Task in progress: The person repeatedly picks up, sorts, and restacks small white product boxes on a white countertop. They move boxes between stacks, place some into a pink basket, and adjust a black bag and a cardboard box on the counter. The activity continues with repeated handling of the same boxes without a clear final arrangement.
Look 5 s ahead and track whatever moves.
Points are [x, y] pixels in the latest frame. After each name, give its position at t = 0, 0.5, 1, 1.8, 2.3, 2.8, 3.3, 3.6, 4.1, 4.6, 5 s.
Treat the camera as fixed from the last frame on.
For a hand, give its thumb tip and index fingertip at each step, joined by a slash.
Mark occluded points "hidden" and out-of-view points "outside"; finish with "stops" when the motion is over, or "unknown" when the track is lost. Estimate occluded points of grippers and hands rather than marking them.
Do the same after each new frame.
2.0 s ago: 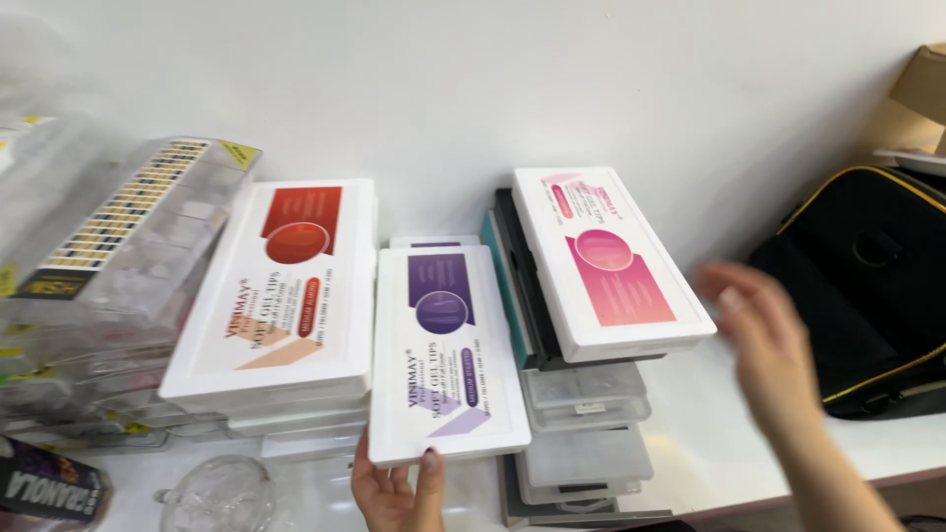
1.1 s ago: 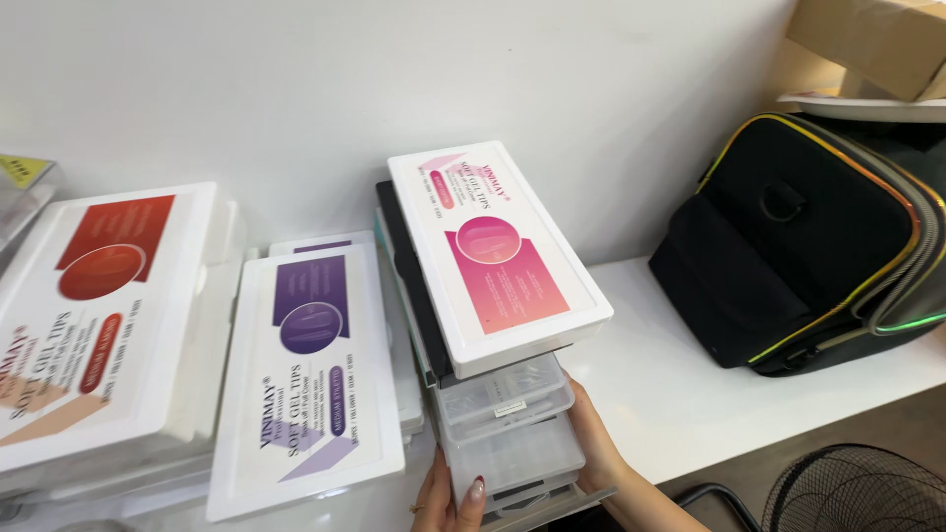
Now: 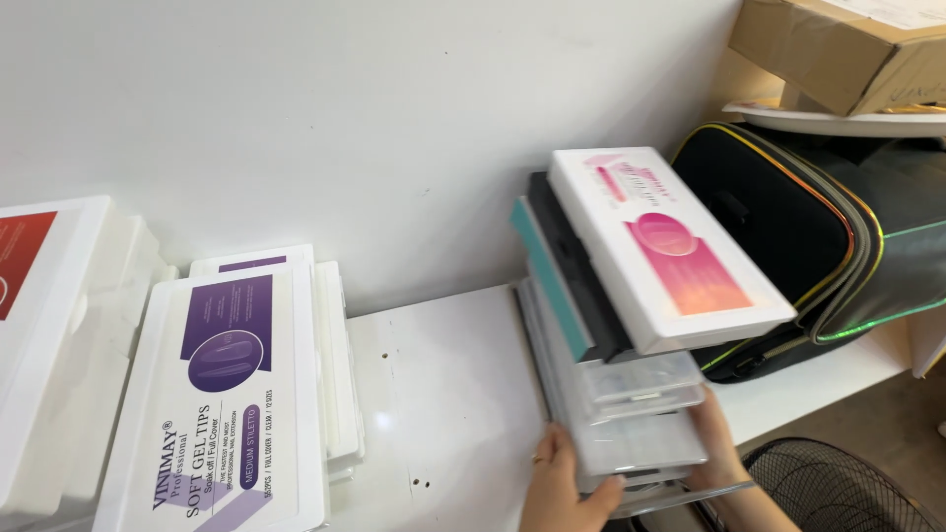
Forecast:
stack of plastic cases topped by a pink-label box: [633, 325] [663, 321] [625, 309] stops
white box with purple label: [219, 402] [219, 402] [219, 402] [335, 395] [379, 420] [275, 442] stops
white box with purple label: [254, 262] [254, 262] [254, 262] [254, 262] [249, 340] [341, 426] [430, 434] [420, 427] [429, 429] [436, 438] [428, 441]
left hand: [613, 486]/[562, 438] [637, 508]/[601, 438] outside/[374, 529] outside [220, 506]/[179, 442] outside outside outside/[355, 525] outside/[370, 502] outside/[376, 508] outside/[375, 499]
right hand: [655, 486]/[641, 481] [757, 388]/[723, 400] [441, 472]/[432, 409] [395, 489]/[415, 397] [449, 456]/[464, 402] [437, 450]/[417, 426] [457, 447]/[457, 412] [467, 458]/[470, 410] [437, 495]/[427, 452] [453, 491]/[437, 456] [450, 492]/[433, 459]

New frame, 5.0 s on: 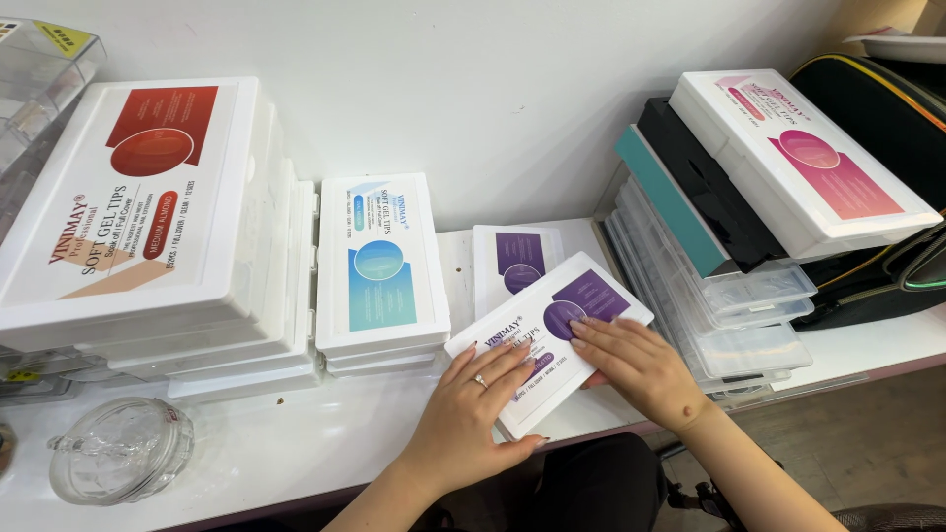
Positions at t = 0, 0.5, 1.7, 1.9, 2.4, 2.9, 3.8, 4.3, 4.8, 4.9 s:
white box with purple label: [548, 344] [559, 328] [532, 307] [530, 294] [517, 276] [517, 276] [517, 276] [517, 276] [576, 251] [585, 249]
white box with blue label: [380, 259] [380, 259] [380, 259] [380, 259] [380, 259] [382, 273] [496, 307] [399, 316] [423, 338] [443, 346]
left hand: [538, 435]/[533, 365] [535, 355]/[528, 316] [558, 397]/[551, 345] [558, 374]/[565, 332] [389, 353]/[393, 324] [399, 396]/[391, 352] [457, 356]/[454, 325] [337, 353]/[365, 329] [371, 369]/[382, 335] [394, 374]/[403, 340]
right hand: [584, 375]/[575, 344] [590, 365]/[656, 300] [573, 282]/[570, 270] [570, 268]/[568, 261] [451, 260]/[448, 239] [424, 278]/[429, 246] [552, 319]/[555, 275] [488, 402]/[471, 373] [520, 351]/[520, 331] [535, 345]/[532, 325]

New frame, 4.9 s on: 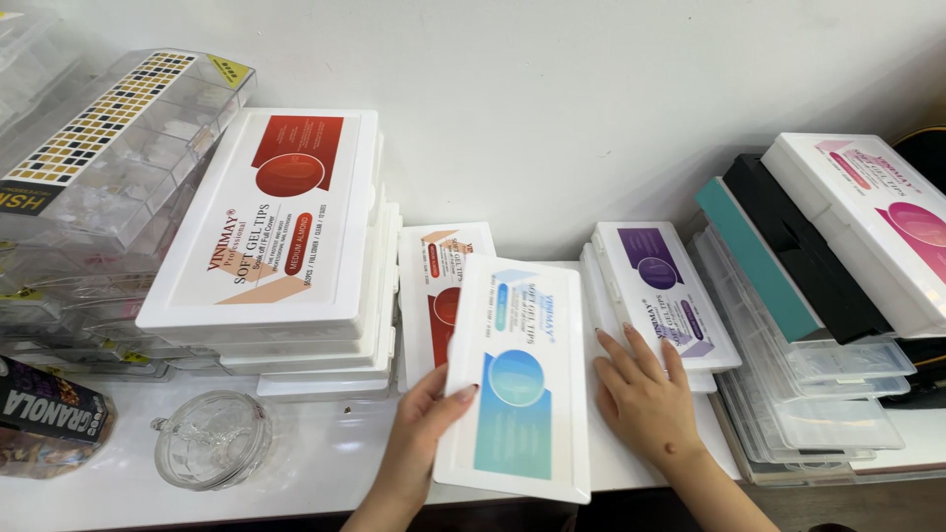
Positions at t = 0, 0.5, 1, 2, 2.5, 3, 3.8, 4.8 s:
white box with purple label: [596, 303] [613, 323] stops
white box with blue label: [516, 377] [596, 441] [573, 409] [562, 420] stops
white box with red label: [435, 296] [435, 296] [435, 296] [447, 300] [570, 279] [585, 302] [487, 337] [538, 319]
white box with red label: hidden hidden hidden hidden [457, 311] [464, 310] [432, 359] hidden
left hand: [472, 400]/[476, 365] [547, 468]/[538, 429] [532, 450]/[513, 408] [453, 428]/[446, 379] [412, 411]/[424, 401] [445, 356]/[450, 346] [458, 384]/[456, 366] [497, 362]/[504, 351]
right hand: [599, 385]/[599, 364] [687, 440]/[669, 398] [615, 416]/[610, 380] [508, 362]/[518, 313] [655, 350]/[622, 330] [659, 373]/[629, 359] [564, 395]/[553, 360] [693, 420]/[659, 410]

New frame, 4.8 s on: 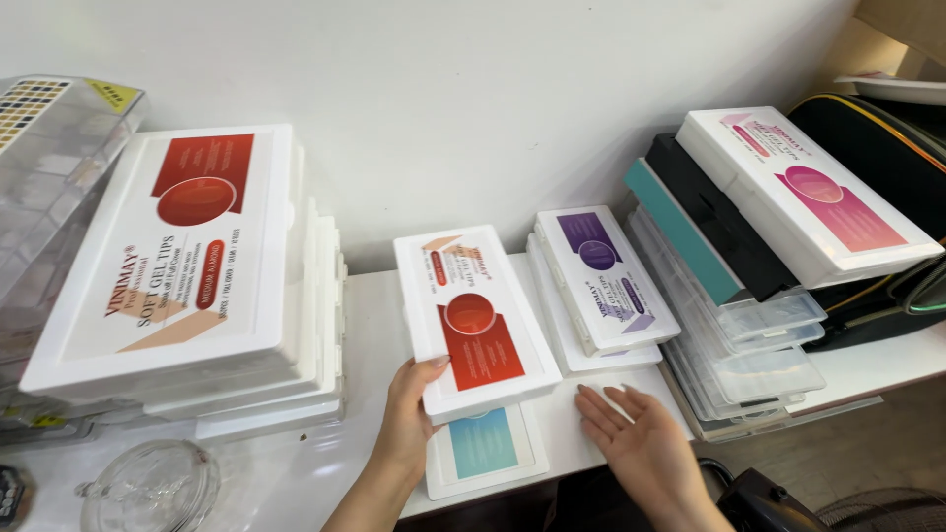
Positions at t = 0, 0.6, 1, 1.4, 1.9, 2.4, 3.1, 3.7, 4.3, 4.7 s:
white box with purple label: [554, 310] [554, 310] [565, 297] [580, 288] [588, 285] [586, 273] [586, 273] [586, 273] hidden hidden
white box with purple label: [605, 278] [605, 278] [619, 273] [649, 264] [663, 266] [656, 249] [656, 249] [656, 249] hidden hidden
white box with blue label: [482, 426] [482, 426] [482, 426] [482, 426] [482, 426] [482, 426] [482, 426] [481, 379] [646, 242] [653, 247]
white box with red label: [471, 316] [475, 311] [486, 315] [523, 308] [554, 296] [576, 298] [576, 298] [576, 298] hidden hidden
white box with red label: hidden hidden hidden [464, 310] [534, 297] [546, 302] [567, 311] [567, 311] hidden hidden
left hand: [439, 364]/[449, 352] [440, 356]/[454, 350] [460, 361]/[449, 347] [507, 351]/[468, 336] [575, 329]/[548, 324] [579, 270]/[540, 269] [552, 307]/[527, 284] [492, 463]/[420, 388] [680, 330]/[600, 238] [660, 339]/[606, 245]
right hand: [633, 392]/[604, 387] [648, 341]/[604, 356] [635, 294]/[620, 323] [687, 314]/[652, 319] [684, 305]/[654, 310] [728, 376]/[701, 369] [705, 331]/[635, 337] [532, 433]/[551, 355] [723, 310]/[730, 244] [678, 338]/[660, 283]

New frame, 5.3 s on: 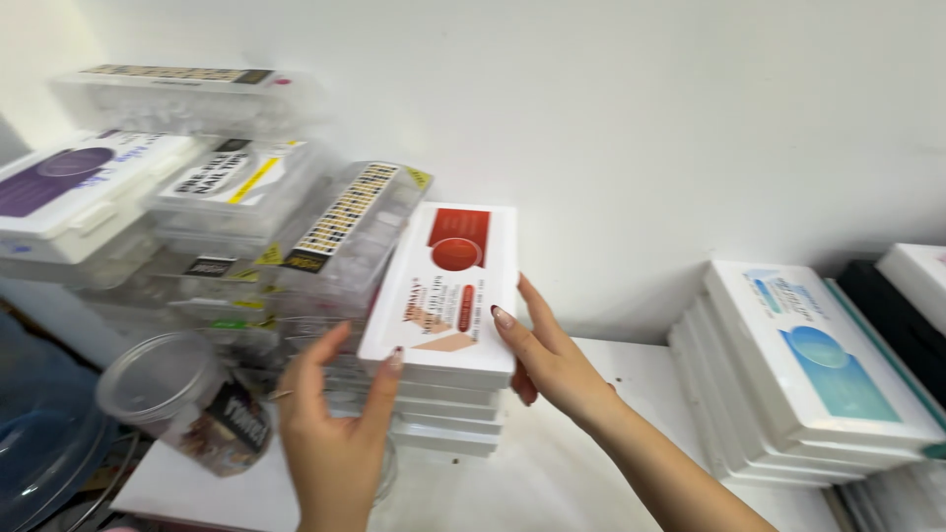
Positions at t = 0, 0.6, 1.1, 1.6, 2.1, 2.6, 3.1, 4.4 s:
white box with red label: [446, 284] [584, 298] [510, 296] [470, 290] [617, 317] [600, 296] [503, 294] [681, 385]
white box with red label: hidden [448, 310] [410, 313] [451, 382] [535, 318] [516, 302] [485, 386] [600, 377]
white box with lime green label: hidden hidden hidden hidden [450, 317] [450, 317] [414, 316] [586, 363]
left hand: [397, 369]/[351, 336] [415, 370]/[386, 333] [414, 373]/[383, 348] [384, 384]/[385, 371] [552, 466]/[552, 405] [428, 392]/[426, 351] [396, 391]/[387, 362] [604, 470]/[594, 423]
right hand: [507, 315]/[518, 277] [638, 337]/[590, 328] [559, 332]/[557, 298] [510, 319]/[524, 263] [659, 355]/[613, 337] [639, 342]/[609, 319] [538, 319]/[537, 285] [725, 422]/[692, 413]

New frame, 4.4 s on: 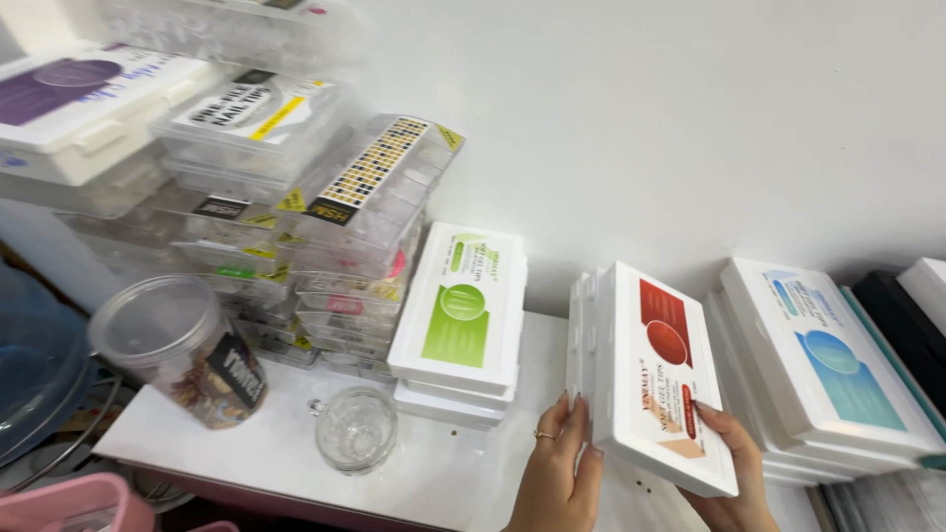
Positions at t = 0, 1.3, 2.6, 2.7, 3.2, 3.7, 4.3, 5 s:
white box with red label: [668, 375] [658, 386] [658, 386] [644, 386] [655, 380] [672, 379] stops
white box with red label: [591, 362] [580, 371] hidden hidden [602, 369] [626, 326] stops
white box with lime green label: [463, 303] [445, 307] [587, 358] [537, 348] [474, 349] [723, 351] [841, 334] [841, 334]
white box with mint green label: hidden hidden [501, 301] [501, 301] [501, 301] [501, 301] [501, 301] [501, 335]
left hand: [592, 454]/[584, 407] [382, 364]/[368, 362] [538, 390]/[532, 357] [489, 378]/[486, 344] [419, 382]/[420, 351] [674, 388]/[651, 332] [691, 380]/[680, 343] [508, 423]/[481, 371]
right hand: [709, 414]/[675, 403] [473, 331]/[500, 295] [676, 445]/[667, 391] [627, 489]/[639, 397] [646, 479]/[639, 409] [794, 467]/[824, 398] [857, 425]/[894, 413] [529, 382]/[532, 347]

